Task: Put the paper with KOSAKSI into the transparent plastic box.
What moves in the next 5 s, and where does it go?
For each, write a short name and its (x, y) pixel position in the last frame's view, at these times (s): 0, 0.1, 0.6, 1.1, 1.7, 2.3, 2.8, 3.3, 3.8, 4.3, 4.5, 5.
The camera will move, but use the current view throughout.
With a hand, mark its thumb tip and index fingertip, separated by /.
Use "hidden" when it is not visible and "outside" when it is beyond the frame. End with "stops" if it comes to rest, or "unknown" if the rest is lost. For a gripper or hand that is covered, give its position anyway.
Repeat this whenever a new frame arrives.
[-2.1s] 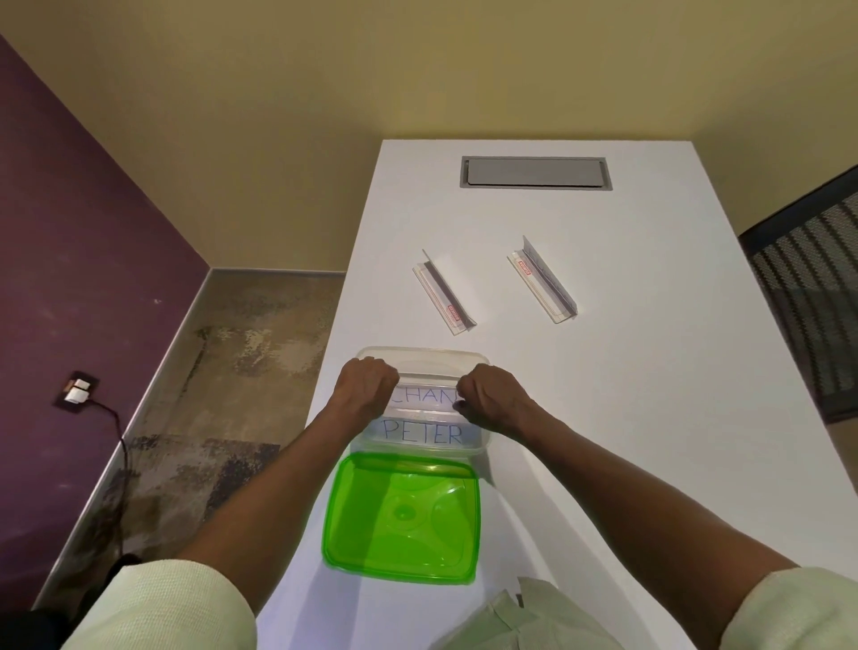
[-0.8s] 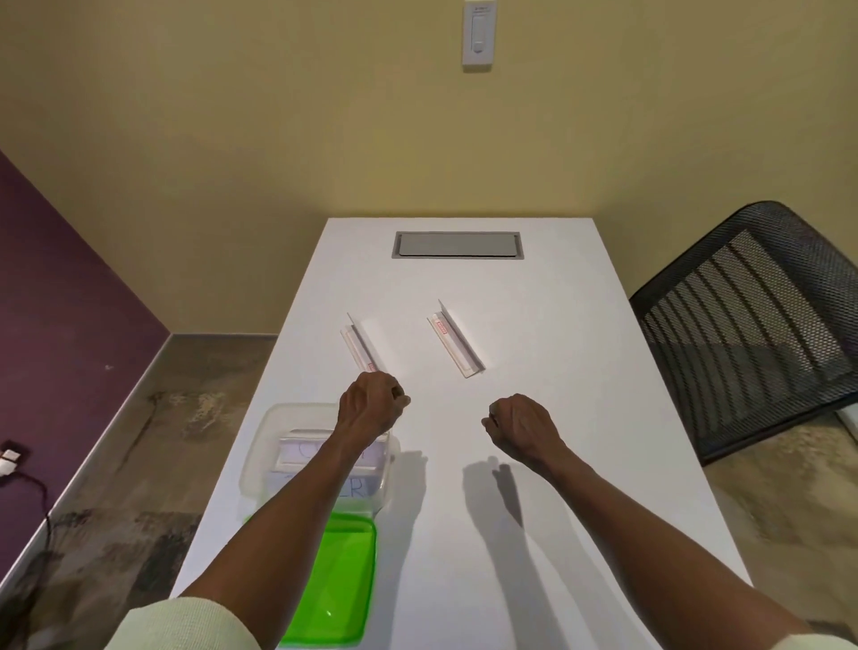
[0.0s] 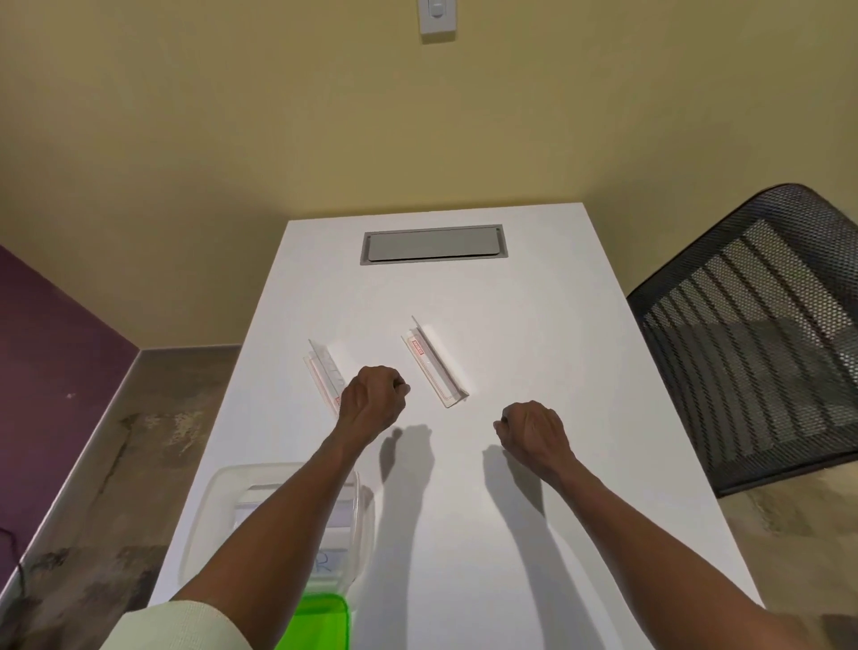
folded paper name card KOSAKSI: (434, 363) (434, 363) (434, 363) (434, 363) (431, 367) (443, 358) (464, 365) (463, 380) stops
left hand: (399, 385)/(395, 396) (395, 372)/(395, 382) (401, 322)/(402, 321) (412, 309)/(414, 314) (409, 319)/(404, 327) (399, 328)/(393, 337) (411, 368)/(411, 362) (414, 386)/(414, 381) (408, 392)/(411, 385) (408, 393)/(412, 364) (411, 389)/(417, 365) (412, 382)/(417, 374)
right hand: (511, 427)/(520, 434) (508, 428)/(516, 427) (486, 407)/(494, 423) (474, 394)/(470, 401) (465, 393)/(464, 398) (489, 386)/(494, 385) (520, 370)/(525, 380) (522, 381)/(529, 393) (525, 384)/(532, 390) (515, 386)/(507, 365) (519, 388)/(511, 371) (516, 381)/(510, 372)

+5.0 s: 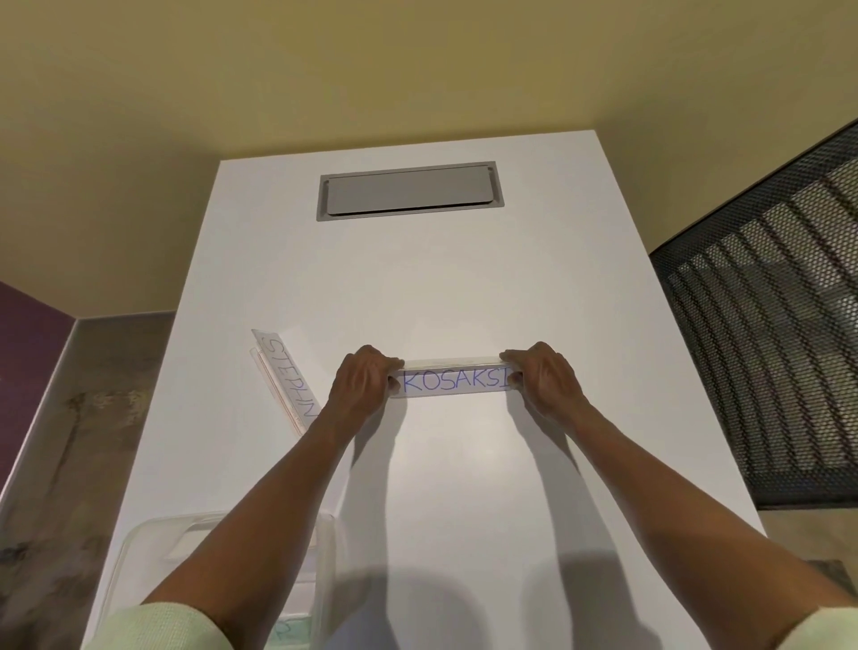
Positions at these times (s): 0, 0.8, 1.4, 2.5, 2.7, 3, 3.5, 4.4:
folded paper name card KOSAKSI: (453, 378) (446, 385) (418, 443) (234, 562) (210, 572) (201, 570) (230, 561) (235, 565)
left hand: (388, 384)/(394, 371) (362, 390)/(378, 378) (303, 438)/(333, 411) (65, 598)/(117, 554) (74, 600)/(95, 558) (78, 603)/(98, 562) (123, 577)/(141, 546) (104, 590)/(111, 610)
right hand: (520, 378)/(512, 366) (527, 401)/(518, 375) (528, 447)/(506, 426) (355, 582)/(343, 579) (312, 596)/(308, 579) (287, 588)/(287, 573) (294, 561)/(298, 544) (283, 546)/(295, 569)

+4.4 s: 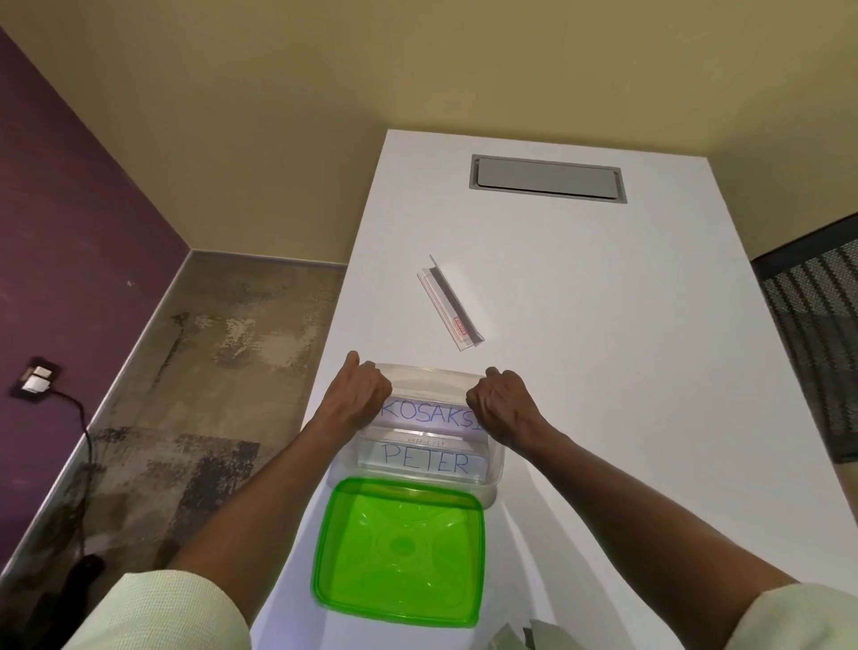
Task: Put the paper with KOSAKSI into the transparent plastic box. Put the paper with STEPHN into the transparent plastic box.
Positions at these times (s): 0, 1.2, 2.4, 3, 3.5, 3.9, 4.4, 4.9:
folded paper name card STEPHN: (450, 306) (450, 306) (450, 306) (450, 306) (450, 306) (450, 306) (459, 304) (463, 290)
left hand: (345, 403)/(359, 412) (389, 398)/(380, 391) (461, 321)/(453, 334) (451, 281)/(446, 290) (443, 257)/(436, 255) (439, 250)/(430, 248) (436, 252)/(429, 262) (434, 242)/(430, 251)
right hand: (492, 390)/(493, 411) (467, 401)/(487, 402) (591, 380)/(615, 394) (554, 354)/(564, 363) (512, 360)/(512, 367) (498, 346)/(494, 351) (489, 334)/(486, 344) (499, 327)/(494, 337)

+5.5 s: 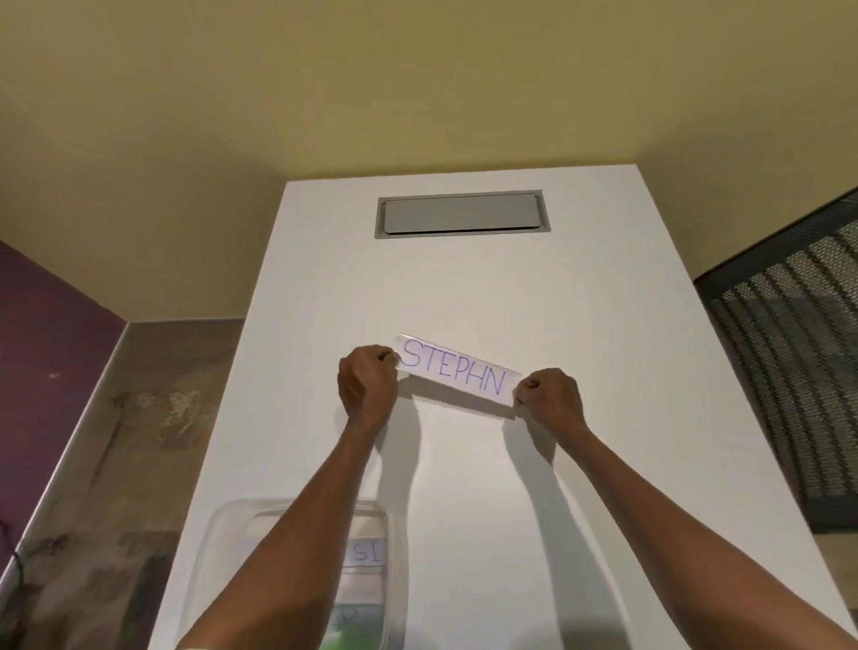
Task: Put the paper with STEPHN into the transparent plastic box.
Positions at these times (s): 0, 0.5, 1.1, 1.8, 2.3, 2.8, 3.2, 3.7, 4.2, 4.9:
folded paper name card STEPHN: (456, 370) (490, 395) (495, 398) (494, 398) (493, 399) (493, 398) (492, 398) (477, 413) (385, 503) (275, 593)
left hand: (391, 359)/(390, 373) (426, 410)/(412, 409) (427, 418)/(419, 420) unknown
right hand: (526, 397)/(519, 407) (567, 403)/(576, 410) (572, 408)/(578, 419) (565, 410)/(559, 374) (556, 405)/(547, 383) (561, 403)/(549, 393) (568, 408)/(554, 396) (571, 426)/(558, 414) (489, 516)/(482, 509) (358, 612)/(355, 567)

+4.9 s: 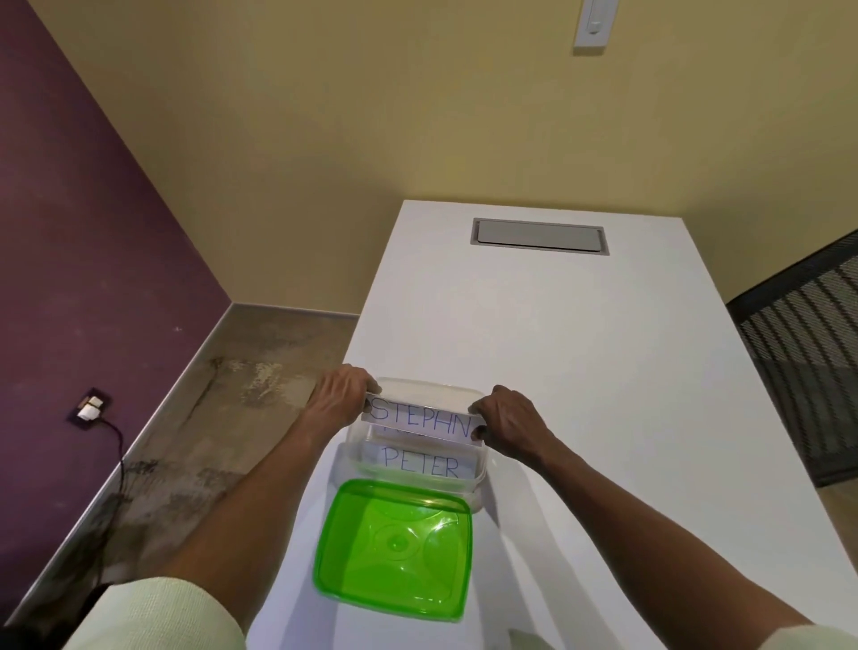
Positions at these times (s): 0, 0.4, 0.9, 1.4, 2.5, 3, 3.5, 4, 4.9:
folded paper name card KOSAKSI: (421, 436) (421, 436) (421, 436) (421, 436) (421, 436) (421, 436) (421, 436) (470, 412) (567, 424)
folded paper name card STEPHN: (422, 417) (424, 433) (420, 449) (417, 457) (417, 457) (417, 457) (417, 457) (469, 444) (577, 456)
transparent plastic box: (418, 440) (418, 440) (418, 440) (418, 440) (418, 440) (418, 440) (419, 436) (470, 421) (575, 433)
left hand: (360, 390)/(375, 386) (370, 412)/(381, 403) (372, 433)/(380, 418) (364, 448)/(373, 437) (363, 402)/(367, 396) (349, 402)/(352, 408) (357, 411)/(353, 411) (400, 395)/(400, 395) (504, 409)/(508, 416)
right hand: (478, 433)/(475, 411) (476, 443)/(477, 424) (492, 472)/(490, 453) (489, 475)/(483, 461) (469, 425)/(471, 419) (489, 424)/(504, 445) (481, 435)/(488, 453) (539, 420)/(552, 443) (649, 437)/(666, 455)

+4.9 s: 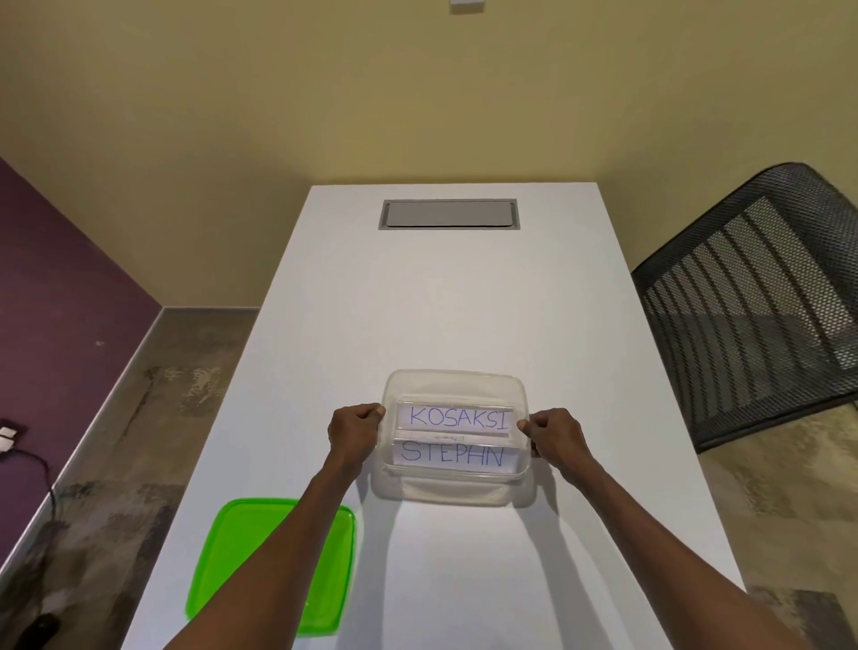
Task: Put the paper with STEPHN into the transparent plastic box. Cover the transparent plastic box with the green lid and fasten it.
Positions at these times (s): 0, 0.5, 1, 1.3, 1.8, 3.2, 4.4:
green plastic lid: (272, 564) (272, 564) (272, 564) (272, 564) (272, 564) (274, 545) (422, 368)
left hand: (381, 411)/(382, 419) (384, 414)/(384, 421) (386, 415)/(386, 428) (372, 416)/(376, 426) (291, 450)/(296, 451) (209, 521)/(208, 524) (339, 352)/(332, 334)
right hand: (524, 426)/(537, 444) (525, 427)/(538, 443) (525, 428)/(540, 444) (527, 415)/(543, 440) (469, 410)/(465, 417) (346, 543)/(348, 524) (528, 370)/(523, 352)

